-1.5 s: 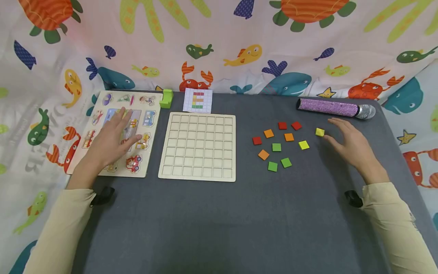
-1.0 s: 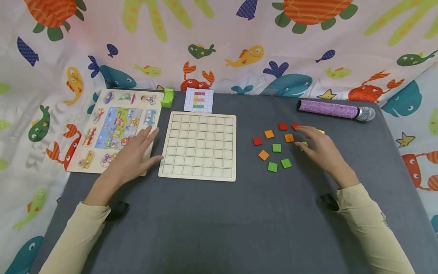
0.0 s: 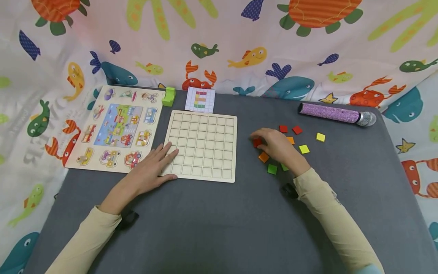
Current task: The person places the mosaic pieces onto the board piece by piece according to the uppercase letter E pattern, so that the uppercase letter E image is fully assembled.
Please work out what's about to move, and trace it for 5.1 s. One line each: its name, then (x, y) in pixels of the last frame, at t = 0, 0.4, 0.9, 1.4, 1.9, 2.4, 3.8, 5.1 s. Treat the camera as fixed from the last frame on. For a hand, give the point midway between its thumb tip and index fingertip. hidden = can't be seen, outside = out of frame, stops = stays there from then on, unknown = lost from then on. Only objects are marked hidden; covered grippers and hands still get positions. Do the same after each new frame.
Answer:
red square mosaic tile: (257, 142) (255, 142) (235, 134) (208, 128) (194, 124) stops
red square mosaic tile: (283, 129) (283, 129) (283, 129) (283, 129) (283, 129) (283, 129) hidden (262, 120)
right hand: (255, 143) (253, 140) (233, 131) (208, 122) (193, 120) (192, 122) (276, 121) (259, 120)

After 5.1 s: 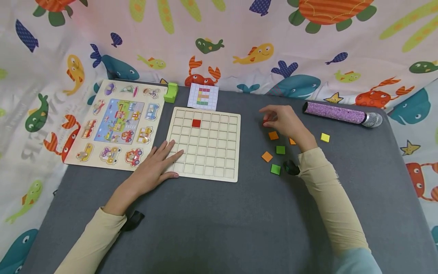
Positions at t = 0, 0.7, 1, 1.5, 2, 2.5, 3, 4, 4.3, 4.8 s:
red square mosaic tile: (266, 119) (227, 119) (212, 119) (205, 124) stops
red square mosaic tile: (301, 129) (301, 129) (301, 129) (301, 129) (301, 129) (301, 129) (301, 129) (301, 129) (292, 125) (257, 125)
right hand: (263, 119) (223, 119) (210, 117) (203, 120) (203, 121) (210, 122) (255, 123) (301, 126) (292, 120) (255, 122)

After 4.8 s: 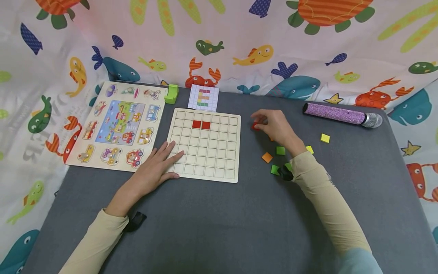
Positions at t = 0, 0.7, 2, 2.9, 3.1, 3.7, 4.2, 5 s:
red square mosaic tile: (257, 126) (220, 128) (215, 126) stops
yellow square mosaic tile: (325, 138) (325, 138) (325, 138) (325, 137) (325, 137) (311, 133) (280, 126) (221, 130)
right hand: (255, 122) (219, 125) (222, 123) (325, 135) (326, 137) (315, 130) (283, 123) (224, 127)

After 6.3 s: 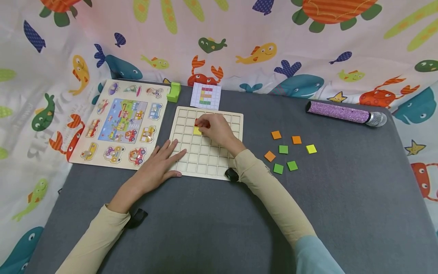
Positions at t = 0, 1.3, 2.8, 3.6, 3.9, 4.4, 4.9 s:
orange square mosaic tile: (276, 135) (276, 135) (228, 137) (197, 138) stops
right hand: (199, 128) (272, 134) (229, 134) (198, 134) (196, 135) (196, 136) (201, 135)

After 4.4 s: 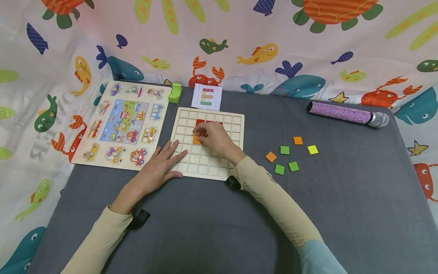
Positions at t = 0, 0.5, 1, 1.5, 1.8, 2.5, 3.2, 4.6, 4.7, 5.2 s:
orange square mosaic tile: (298, 141) (298, 141) (298, 141) (298, 140) (298, 140) (285, 137) (249, 135) (206, 141) stops
right hand: (197, 137) (202, 135) (245, 127) (287, 135) (297, 138) (286, 132) (250, 130) (206, 137) (206, 138) (219, 137)

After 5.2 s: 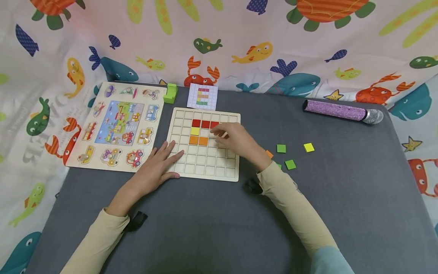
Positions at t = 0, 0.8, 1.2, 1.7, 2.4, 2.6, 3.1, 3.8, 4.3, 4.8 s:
orange square mosaic tile: (269, 154) (267, 155) (266, 156) (254, 149) (213, 142) stops
right hand: (215, 137) (267, 151) (264, 155) (253, 145) (214, 139) (213, 139) (212, 140) (246, 134) (299, 136) (310, 144)

